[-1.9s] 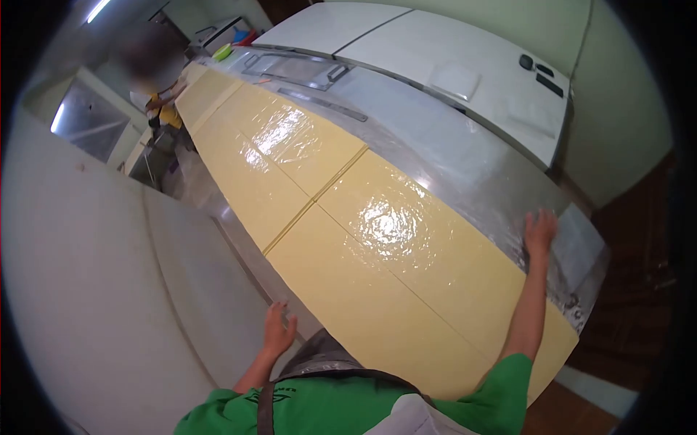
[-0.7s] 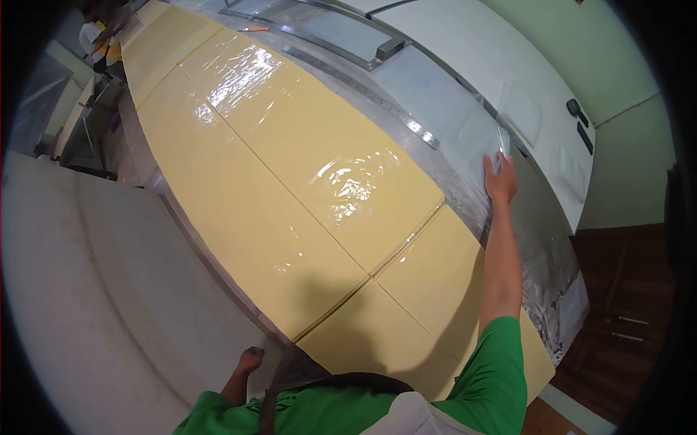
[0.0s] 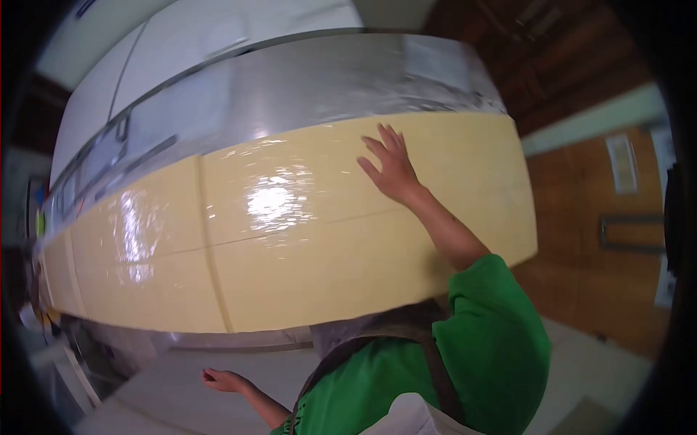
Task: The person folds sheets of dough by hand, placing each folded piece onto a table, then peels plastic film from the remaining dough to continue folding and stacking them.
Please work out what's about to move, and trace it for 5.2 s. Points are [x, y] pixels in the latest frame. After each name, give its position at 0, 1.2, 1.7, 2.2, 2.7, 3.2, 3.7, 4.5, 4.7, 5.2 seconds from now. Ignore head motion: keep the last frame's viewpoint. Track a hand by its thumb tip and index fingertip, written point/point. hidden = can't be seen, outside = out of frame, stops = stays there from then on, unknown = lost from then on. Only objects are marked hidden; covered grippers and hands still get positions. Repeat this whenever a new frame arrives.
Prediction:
yellow dough sheet: [365, 266] [365, 266] [466, 262] [471, 270] [479, 265] [447, 265] [390, 285] [316, 340] [288, 318] [263, 327]
right hand: [361, 156]/[367, 134] [517, 201]/[521, 196] [539, 229]/[538, 226] [545, 227]/[543, 227] [500, 234]/[509, 221] [498, 233]/[503, 226] [423, 249]/[441, 231] [326, 313]/[328, 284] [335, 326]/[312, 301] [290, 331]/[264, 313]

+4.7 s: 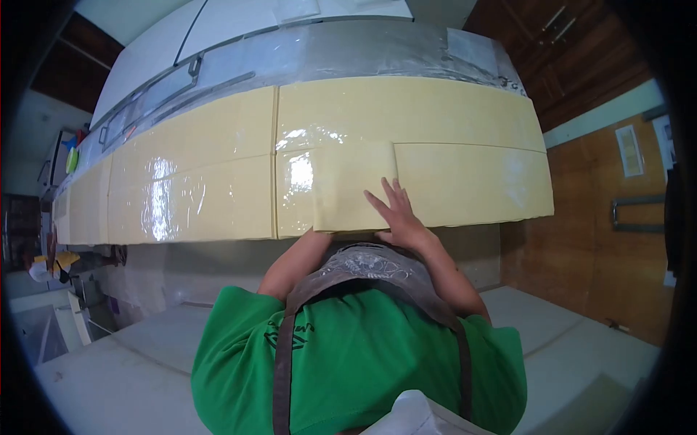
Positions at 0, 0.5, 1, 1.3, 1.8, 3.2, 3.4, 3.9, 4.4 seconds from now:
yellow dough sheet: [353, 187] [342, 187] [341, 187] [339, 190] [354, 190] [339, 54] stops
yellow dough sheet: [414, 111] [414, 111] [414, 111] [414, 111] [414, 111] [414, 111] [414, 111] [423, 129] [430, 126]
left hand: [336, 177]/[349, 166] [242, 203]/[259, 208] [258, 218]/[271, 234] [300, 189]/[291, 195] [343, 183]/[324, 160] [321, 43]/[311, 40] [322, 45]/[317, 39] [454, 105]/[450, 95] [490, 105]/[473, 102]
right hand: [385, 222]/[371, 187] [341, 226]/[322, 202] [293, 228]/[292, 218] [326, 206]/[326, 198] [383, 192]/[401, 169] [380, 57]/[390, 49] [444, 78]/[452, 71] [543, 131]/[543, 133] [507, 117]/[515, 114]

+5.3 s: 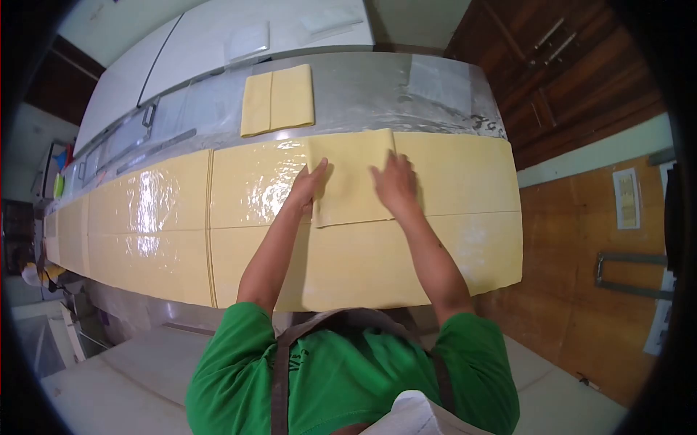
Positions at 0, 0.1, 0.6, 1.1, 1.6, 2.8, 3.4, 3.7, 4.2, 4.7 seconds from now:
yellow dough sheet: [346, 178] [350, 179] [324, 179] [261, 182] [260, 184] [275, 183] [316, 116] [361, 94] stops
clear plastic film: hidden hidden hidden hidden hidden hidden hidden hidden [222, 121] [189, 142]
clear plastic film: hidden hidden hidden hidden hidden hidden hidden hidden [222, 121] [189, 142]
left hand: [320, 152]/[332, 157] [318, 153]/[322, 157] [314, 197]/[309, 179] [244, 174]/[264, 163] [176, 210]/[191, 218] [262, 184]/[239, 172] [293, 114]/[288, 115] [342, 88]/[326, 85] [220, 108]/[215, 111] [214, 176]/[205, 169]
right hand: [371, 166]/[389, 151] [384, 172]/[399, 165] [364, 158]/[372, 156] [299, 223]/[274, 192] [211, 229]/[213, 218] [299, 170]/[322, 163] [341, 103]/[347, 105] [390, 87]/[393, 90] [414, 135]/[416, 129] [204, 147]/[213, 151]

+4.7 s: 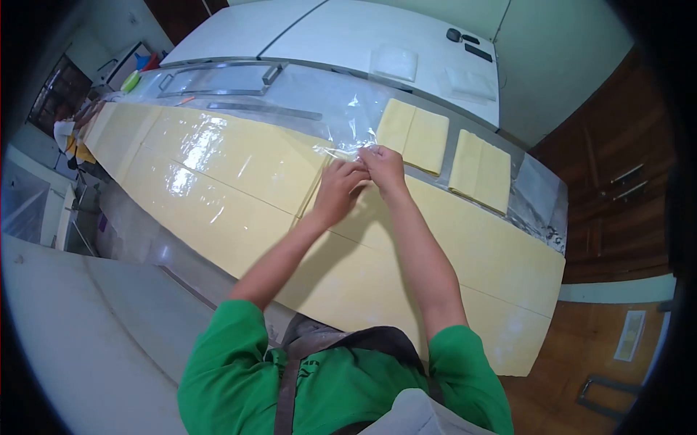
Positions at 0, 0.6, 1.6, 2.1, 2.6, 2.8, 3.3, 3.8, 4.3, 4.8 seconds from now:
clear plastic film: [348, 130] [430, 215] [424, 222] [426, 220] [436, 225] [436, 226] [435, 227] [432, 232] [435, 234] [445, 217]
clear plastic film: [348, 130] [417, 222] [410, 223] [406, 221] [423, 222] [425, 223] [428, 225] [442, 229] [526, 277] [563, 335]
left hand: [359, 177]/[355, 166] [328, 189]/[325, 187] [312, 209]/[310, 204] [316, 207]/[316, 204] [324, 207]/[323, 204] [325, 207]/[323, 204] [328, 206]/[325, 204] [327, 209]/[328, 197] [368, 217]/[347, 203] [518, 279]/[523, 260]
right hand: [362, 145]/[361, 152] [515, 289]/[515, 289] [463, 262]/[481, 255] [460, 230]/[471, 219] [325, 219]/[333, 205] [322, 217]/[330, 209] [333, 210]/[336, 208] [379, 190]/[377, 193] [578, 293]/[578, 290] [613, 366]/[613, 366]

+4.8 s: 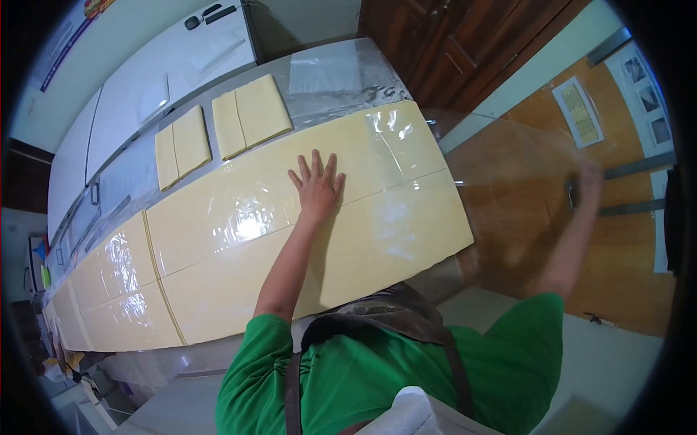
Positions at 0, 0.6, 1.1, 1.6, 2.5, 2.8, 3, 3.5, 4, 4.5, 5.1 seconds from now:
yellow dough sheet: [332, 256] [332, 256] [332, 256] [332, 256] [332, 256] [317, 243] [318, 240] [322, 246] [323, 243] [331, 245] [328, 247]
clear plastic film: [490, 169] [448, 198] [291, 271] [243, 295] [314, 234] [314, 234] [314, 234] [329, 267] [330, 265] [316, 277] [289, 277]
left hand: [342, 173]/[332, 152] [366, 203]/[356, 185] [204, 293]/[199, 277] [175, 302]/[165, 293] [195, 305]/[180, 297] [197, 300]/[182, 291] [261, 284]/[245, 267] [390, 279]/[392, 258] [414, 263]/[414, 241] [362, 241]/[358, 234] [333, 265]/[327, 248]
right hand: [585, 159]/[585, 158] [397, 237]/[399, 232] [373, 220]/[389, 198] [338, 259]/[355, 235] [305, 283]/[312, 254] [451, 232]/[475, 232] [457, 223]/[472, 219] [473, 224]/[472, 220] [466, 221]/[466, 219] [400, 260]/[404, 241] [397, 236]/[404, 232]

